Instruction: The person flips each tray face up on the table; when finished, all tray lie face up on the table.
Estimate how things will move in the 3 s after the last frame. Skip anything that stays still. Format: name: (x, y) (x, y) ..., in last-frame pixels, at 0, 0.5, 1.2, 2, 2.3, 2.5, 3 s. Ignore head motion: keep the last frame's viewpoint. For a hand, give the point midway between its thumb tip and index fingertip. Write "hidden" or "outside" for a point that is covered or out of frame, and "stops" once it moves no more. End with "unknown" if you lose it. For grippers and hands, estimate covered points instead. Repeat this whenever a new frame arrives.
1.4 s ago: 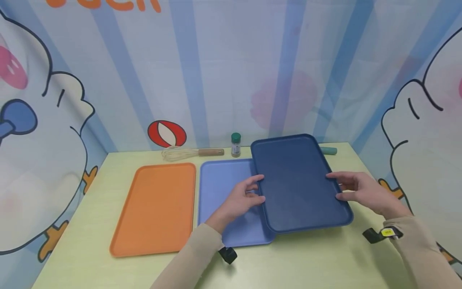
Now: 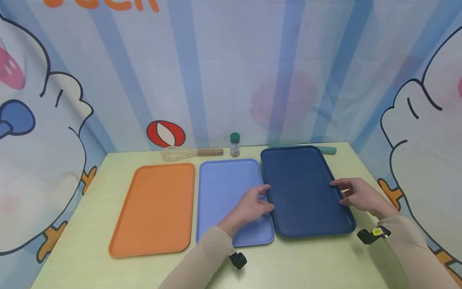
left hand: (269, 192) (274, 193) (279, 193) (284, 194) stops

